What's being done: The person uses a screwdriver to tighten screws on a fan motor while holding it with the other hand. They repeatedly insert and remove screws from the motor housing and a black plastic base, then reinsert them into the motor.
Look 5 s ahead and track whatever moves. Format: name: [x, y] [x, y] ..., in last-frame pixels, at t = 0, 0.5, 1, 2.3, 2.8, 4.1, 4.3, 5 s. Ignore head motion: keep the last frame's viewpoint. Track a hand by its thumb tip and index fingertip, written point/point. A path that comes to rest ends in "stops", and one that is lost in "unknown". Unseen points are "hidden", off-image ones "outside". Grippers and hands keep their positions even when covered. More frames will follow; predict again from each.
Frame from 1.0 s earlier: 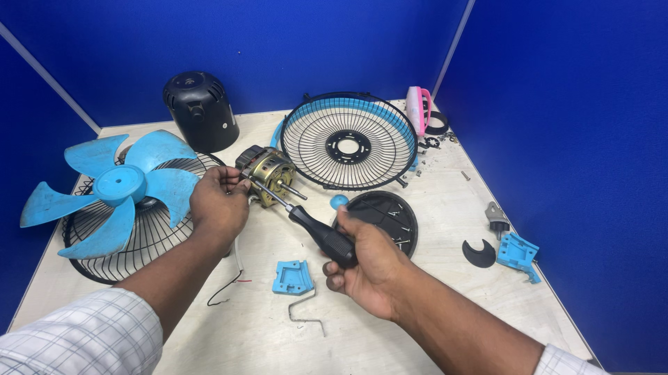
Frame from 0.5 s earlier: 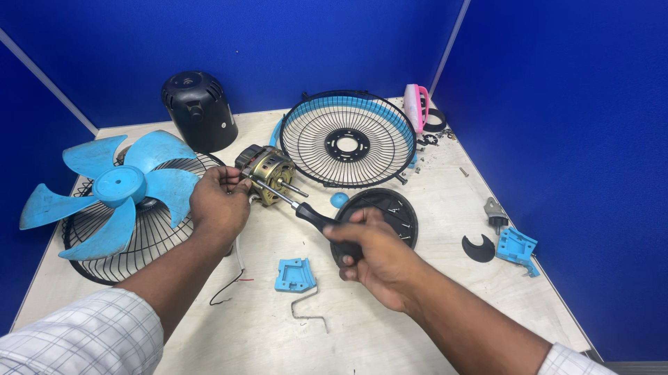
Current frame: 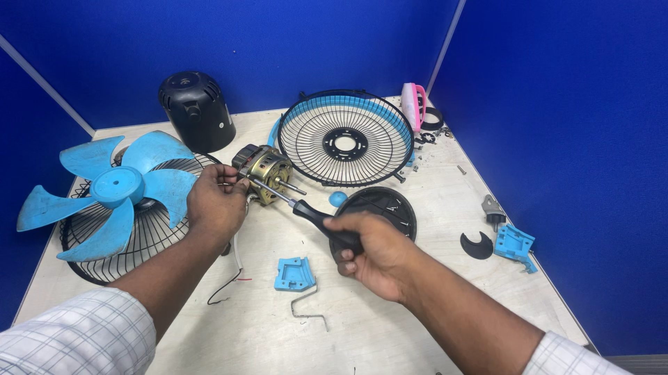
black-handled screwdriver: [304, 209] [302, 205] [294, 207] [291, 210] [305, 191] [313, 197] [323, 204] [310, 253]
metal fan motor with wires: [263, 173] [264, 171] [264, 172] [266, 170] [265, 170] [252, 192] [260, 192] [260, 184]
left hand: [245, 186]/[235, 179] [244, 182]/[237, 170] [244, 180]/[238, 170] [238, 186]/[237, 166] [277, 199]/[237, 172] [203, 200]/[204, 182] [240, 204]/[234, 186] [243, 194]/[234, 187]
right hand: [328, 220]/[334, 226] [317, 228]/[325, 206] [312, 235]/[325, 217] [313, 225]/[308, 238] [323, 218]/[324, 223] [312, 228]/[321, 218] [322, 234]/[332, 224] [320, 284]/[336, 258]

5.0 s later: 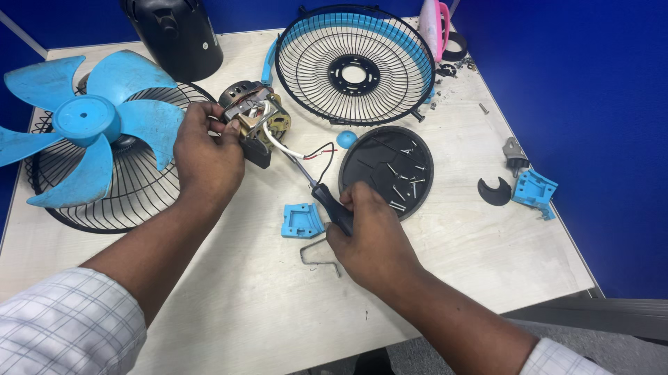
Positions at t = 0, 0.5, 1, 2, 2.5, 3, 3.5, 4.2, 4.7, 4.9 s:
long silver screw: hidden hidden [374, 214] [377, 213] [373, 196] [370, 180] [341, 153] [325, 175] [323, 156] [328, 134]
left hand: [234, 127]/[223, 117] [258, 162]/[232, 151] [365, 220]/[365, 212] [378, 222]/[372, 216] [379, 210]/[377, 212] [369, 179]/[367, 178] [342, 157]/[336, 153] [321, 167]/[327, 168] [317, 144]/[323, 173] [323, 140]/[338, 153]
right hand: [326, 226]/[343, 199] [388, 186]/[381, 188] [384, 220]/[387, 219] [385, 215]/[389, 220] [386, 213]/[390, 213] [374, 186]/[379, 191] [351, 159]/[347, 155] [329, 170]/[328, 168] [333, 156]/[329, 163] [342, 132]/[338, 137]

